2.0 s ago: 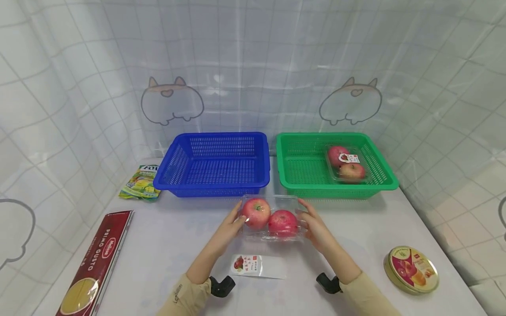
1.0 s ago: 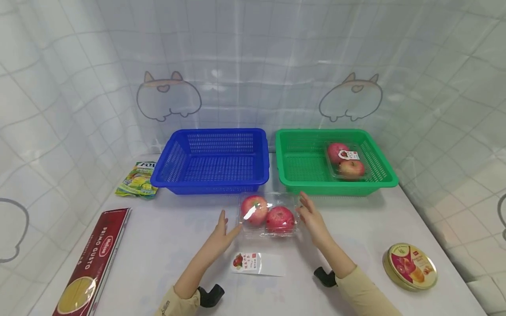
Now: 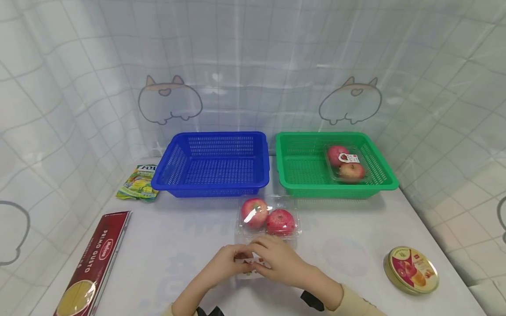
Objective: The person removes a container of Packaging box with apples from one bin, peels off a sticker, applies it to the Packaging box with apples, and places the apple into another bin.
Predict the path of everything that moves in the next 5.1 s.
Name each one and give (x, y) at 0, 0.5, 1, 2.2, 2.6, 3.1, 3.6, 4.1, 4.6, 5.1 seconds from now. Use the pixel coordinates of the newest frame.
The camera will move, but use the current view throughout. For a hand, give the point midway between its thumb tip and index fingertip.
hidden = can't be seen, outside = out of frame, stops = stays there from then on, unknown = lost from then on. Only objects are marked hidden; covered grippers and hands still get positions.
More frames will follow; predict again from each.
white fruit label sticker: (252, 262) (251, 259) (252, 264) (265, 231) (267, 212) stops
left hand: (249, 268) (237, 255) (244, 248) (229, 253) (227, 246) (243, 217) (257, 215) (256, 215) (251, 209) (238, 205)
right hand: (241, 260) (244, 254) (240, 261) (263, 224) (268, 202) (266, 202) (264, 207) (264, 212) (271, 209) (283, 206)

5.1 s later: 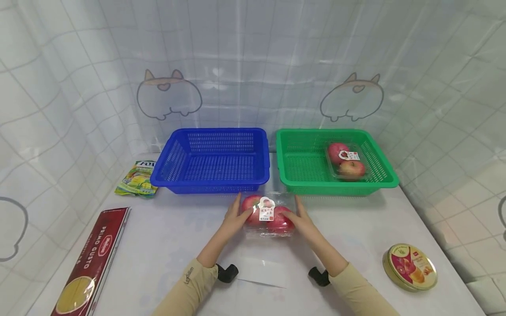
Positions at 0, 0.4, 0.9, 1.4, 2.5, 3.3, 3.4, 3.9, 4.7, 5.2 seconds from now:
clear plastic box of two apples: (268, 216) (268, 219) (273, 217) (285, 219) (282, 180) (307, 156) (310, 154) (314, 149) (305, 159) (304, 160)
white fruit label sticker: (266, 209) (265, 213) (274, 210) (288, 209) (283, 173) (311, 149) (314, 146) (316, 141) (306, 149) (304, 152)
left hand: (238, 202) (237, 205) (229, 202) (247, 214) (254, 188) (282, 161) (283, 161) (279, 168) (277, 176) (278, 176)
right hand: (284, 204) (282, 208) (294, 198) (308, 179) (310, 181) (326, 165) (327, 162) (328, 156) (316, 160) (312, 161)

